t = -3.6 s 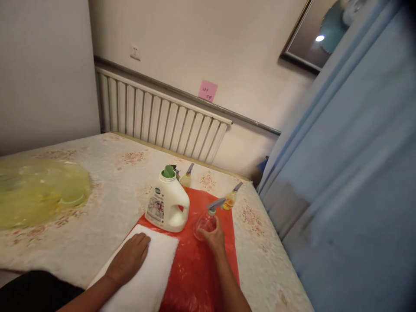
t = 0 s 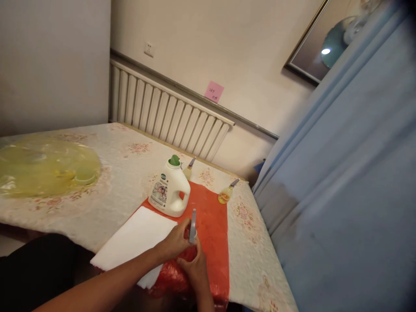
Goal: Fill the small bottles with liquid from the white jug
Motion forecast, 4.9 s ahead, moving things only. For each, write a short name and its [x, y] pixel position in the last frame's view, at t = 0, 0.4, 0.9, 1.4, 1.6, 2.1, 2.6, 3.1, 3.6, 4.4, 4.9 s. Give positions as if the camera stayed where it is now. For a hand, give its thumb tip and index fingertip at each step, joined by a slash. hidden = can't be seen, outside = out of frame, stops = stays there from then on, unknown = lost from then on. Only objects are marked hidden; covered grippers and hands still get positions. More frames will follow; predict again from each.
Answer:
clear pink bottle: [189, 249] [188, 249] [187, 249] [184, 248] [185, 249] [187, 240] [197, 177] [193, 166] [190, 164] [189, 162] [189, 161]
grey trigger spray head with tube: [193, 227] [194, 218] [197, 214] [171, 195] [161, 203] [154, 214] [151, 211] stops
left hand: [195, 241]/[195, 232] [199, 234]/[196, 226] [197, 226]/[195, 221] [178, 204]/[179, 201] [162, 210]/[166, 207] [153, 221]/[159, 220] [149, 217]/[156, 217] stops

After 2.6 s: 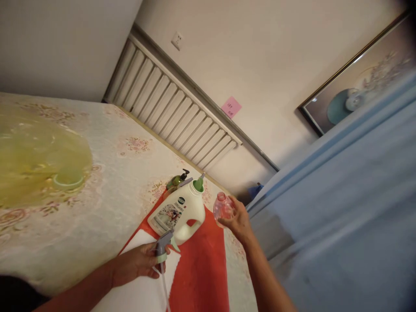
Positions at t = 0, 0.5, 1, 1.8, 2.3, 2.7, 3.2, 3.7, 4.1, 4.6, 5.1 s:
clear pink bottle: [223, 209] [219, 194] [216, 191] [216, 189] [217, 187] [216, 185] [215, 184] [213, 184] [213, 184] [212, 185] [217, 211]
right hand: [221, 214]/[227, 195] [222, 204]/[221, 184] [222, 202]/[219, 181] [225, 198]/[219, 178] [227, 194]/[219, 176] [227, 190]/[218, 174] [226, 188]/[215, 172] [225, 188]/[214, 172] [224, 188]/[213, 172] [223, 190]/[213, 173] [217, 222]/[220, 200]

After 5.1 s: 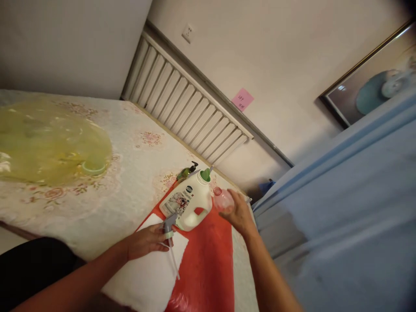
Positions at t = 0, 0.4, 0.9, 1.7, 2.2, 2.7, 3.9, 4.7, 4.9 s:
clear pink bottle: [223, 200] [212, 255] [211, 272] [204, 275] [202, 276] [201, 278] stops
grey trigger spray head with tube: [170, 224] [175, 219] [195, 219] [208, 246] [206, 248] [207, 248] [208, 248] [210, 246] [212, 247]
left hand: [169, 233]/[173, 231] [177, 231]/[180, 224] [201, 237]/[198, 222] [216, 268]/[214, 249] [212, 270]/[211, 251] [209, 273]/[211, 255] [213, 268]/[211, 259] [210, 264]/[212, 246] [212, 265]/[213, 248]
right hand: [223, 211]/[226, 190] [209, 267]/[218, 241] [208, 287]/[218, 255] [200, 291]/[213, 255] [198, 294]/[211, 256] [195, 295]/[208, 257] stops

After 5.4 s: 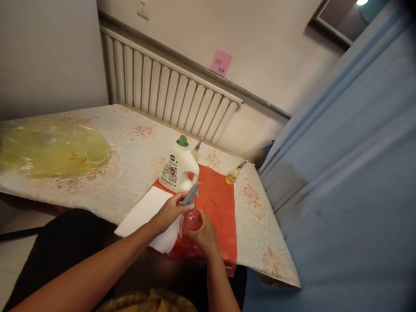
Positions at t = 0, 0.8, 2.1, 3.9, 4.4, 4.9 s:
clear pink bottle: [191, 222] [193, 221] [200, 214] [196, 158] stops
grey trigger spray head with tube: [190, 195] [194, 194] [202, 190] [195, 151] stops
clear yellow bottle: [232, 176] [232, 176] [232, 176] [232, 176] [239, 177] [246, 178]
grey trigger spray head with tube: [241, 165] [241, 165] [241, 165] [241, 165] [248, 165] [255, 166]
left hand: [192, 206]/[193, 199] [194, 205]/[197, 193] [199, 200]/[202, 189] unknown
right hand: [186, 232]/[196, 209] [187, 231]/[195, 209] [194, 224]/[204, 203] [205, 174]/[212, 170] unknown

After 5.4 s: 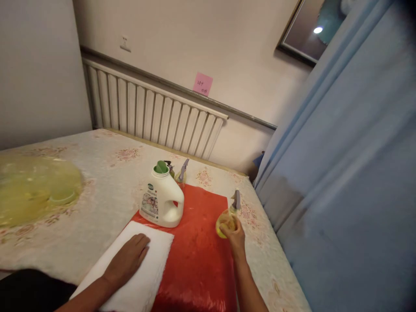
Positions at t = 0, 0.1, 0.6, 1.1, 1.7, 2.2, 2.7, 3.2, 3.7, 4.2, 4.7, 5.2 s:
clear yellow bottle: [226, 224] [217, 234] [173, 281] [172, 278] [173, 277] [177, 272] [180, 216] [183, 174] [180, 171] [179, 169] [176, 167] [173, 164]
grey trigger spray head with tube: [236, 202] [227, 209] [181, 245] [156, 224] [131, 206] [105, 206] [128, 230] [130, 230] [129, 229] stops
left hand: [149, 246]/[151, 244] [154, 242]/[155, 239] [182, 257]/[187, 258] [170, 234]/[172, 224] [155, 222]/[159, 212] [122, 215]/[132, 212] [137, 241]/[148, 235] [138, 242]/[149, 237] [136, 241]/[148, 236] stops
right hand: [222, 225]/[232, 215] [212, 238]/[223, 222] [166, 292]/[176, 259] [162, 294]/[175, 261] [163, 292]/[180, 255] [169, 284]/[182, 252] unknown

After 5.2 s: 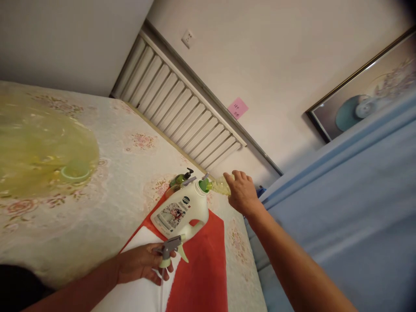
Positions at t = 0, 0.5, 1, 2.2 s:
grey trigger spray head with tube: [170, 247] [170, 247] [170, 247] [191, 230]
left hand: [165, 260]/[173, 255] [165, 260]/[174, 255] [166, 260]/[175, 255] [197, 242]/[193, 233]

